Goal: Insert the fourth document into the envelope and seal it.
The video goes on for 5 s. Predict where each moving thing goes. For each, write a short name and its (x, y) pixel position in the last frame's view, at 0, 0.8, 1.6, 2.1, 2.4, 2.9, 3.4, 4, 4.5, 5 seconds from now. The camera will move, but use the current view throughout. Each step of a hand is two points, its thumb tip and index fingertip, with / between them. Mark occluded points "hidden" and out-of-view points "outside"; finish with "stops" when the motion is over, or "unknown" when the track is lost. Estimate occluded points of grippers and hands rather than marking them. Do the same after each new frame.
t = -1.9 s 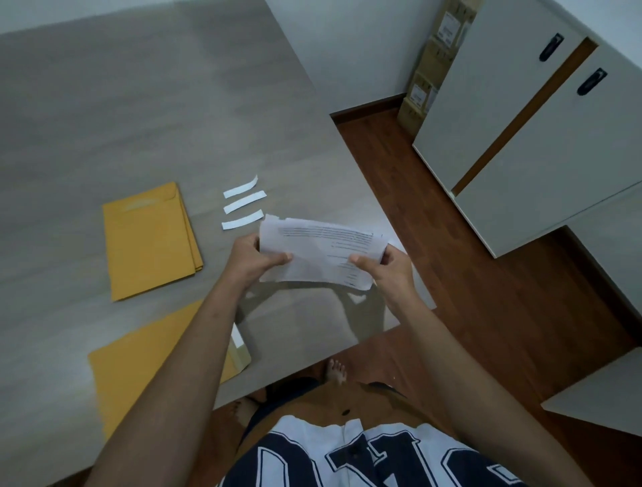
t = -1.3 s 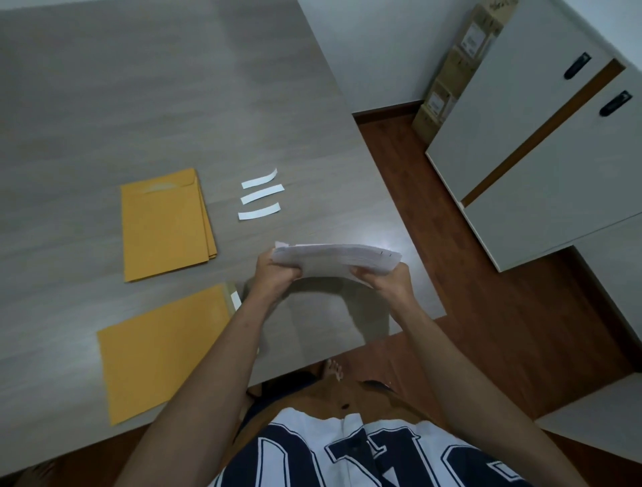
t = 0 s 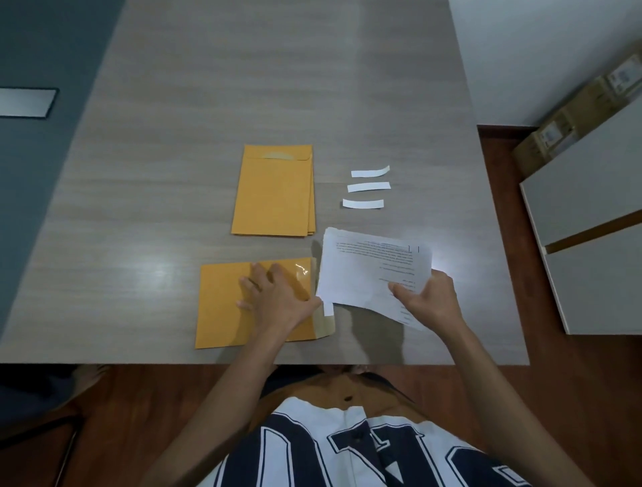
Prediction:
white printed document: (373, 275) (355, 296) (337, 293) (331, 297) hidden hidden hidden hidden hidden hidden
yellow envelope: (258, 303) (254, 303) (261, 302) (266, 304) (271, 302) (269, 300) (272, 300) (270, 300) (271, 301) (267, 293)
white adhesive backing strip: (329, 306) (329, 306) (329, 306) (329, 306) (332, 300) (337, 289) (337, 288) (338, 290) (339, 290) (346, 236)
left hand: (322, 299)/(276, 265) (320, 304)/(277, 268) (299, 341)/(310, 257) (306, 342)/(317, 258) (309, 341)/(320, 256) (309, 333)/(312, 267) (322, 301)/(327, 256) (323, 303)/(327, 257) (323, 304)/(327, 258) (319, 290)/(317, 249)
right hand: (394, 285)/(402, 270) (361, 307)/(361, 289) (335, 294)/(337, 287) (338, 290)/(337, 291) (326, 288)/(323, 292) (344, 277)/(343, 281) (342, 276)/(338, 262) (338, 268)/(339, 267) (344, 266)/(343, 270) (369, 236)/(366, 230)

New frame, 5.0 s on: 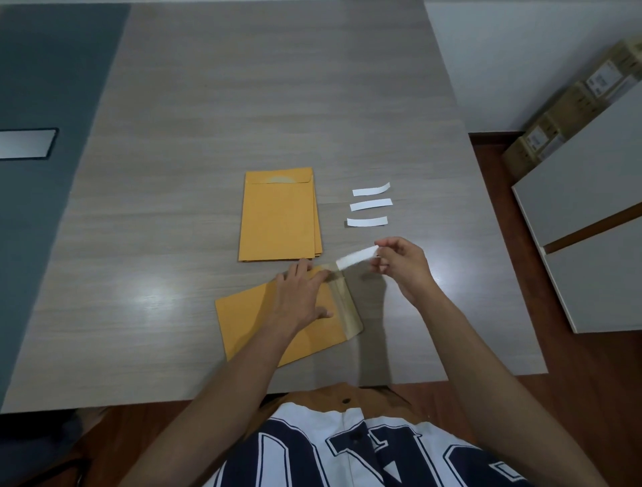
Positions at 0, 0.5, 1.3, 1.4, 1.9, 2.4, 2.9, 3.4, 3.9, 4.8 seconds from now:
yellow envelope: (285, 320) (287, 314) (289, 309) (289, 309) (292, 320) (316, 344) (315, 345) (313, 345) (306, 347) (313, 348)
white adhesive backing strip: (357, 257) (361, 180) (364, 176) stops
left hand: (333, 312)/(328, 270) (335, 304)/(325, 266) (338, 306)/(329, 266) (339, 306)/(329, 266) (340, 302)/(325, 265) (334, 300)/(323, 273) (334, 303)/(336, 268) (333, 302)/(329, 265) (303, 318)/(318, 292) (311, 313)/(320, 286)
right hand: (380, 255)/(376, 249) (378, 184)/(380, 179) (387, 174)/(384, 167) (386, 177)/(383, 171) (368, 255)/(372, 253) (352, 313)/(372, 291) (352, 313)/(372, 290) (353, 315)/(372, 292) (343, 325)/(355, 315) (367, 338)/(362, 323)

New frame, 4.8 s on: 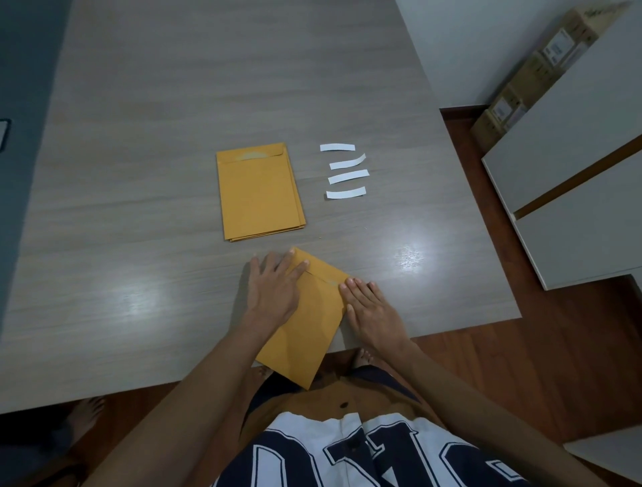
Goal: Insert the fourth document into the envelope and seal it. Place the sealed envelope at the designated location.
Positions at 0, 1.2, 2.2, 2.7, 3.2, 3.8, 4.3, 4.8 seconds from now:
yellow envelope: (301, 317) (302, 317) (264, 225) (260, 189) (259, 187) (225, 170) (238, 182) (309, 171)
stack of yellow envelopes: (260, 192) (260, 192) (260, 192) (260, 192) (260, 192) (226, 171) (238, 180) (309, 171)
left hand: (295, 284)/(302, 258) (299, 272)/(281, 257) (235, 181)/(225, 186) (230, 152)/(217, 156) (238, 146)/(233, 153) (209, 159)/(195, 147) (226, 185)/(211, 169) (301, 169)/(283, 147)
right hand: (352, 302)/(347, 290) (331, 290)/(344, 281) (288, 179)/(300, 178) (277, 141)/(288, 142) (265, 141)/(277, 149) (246, 148)/(261, 143) (245, 179)/(263, 164) (324, 173)/(343, 163)

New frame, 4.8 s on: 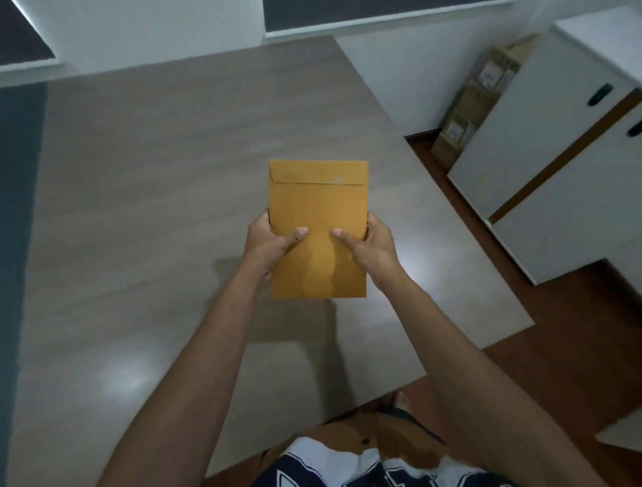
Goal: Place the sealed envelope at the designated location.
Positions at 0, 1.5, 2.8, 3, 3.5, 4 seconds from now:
yellow envelope: (318, 229) outside outside outside outside outside
stack of yellow envelopes: (318, 229) outside outside outside outside outside
left hand: (312, 229)/(289, 210) outside outside outside outside outside
right hand: (334, 229)/(348, 216) outside outside outside outside outside

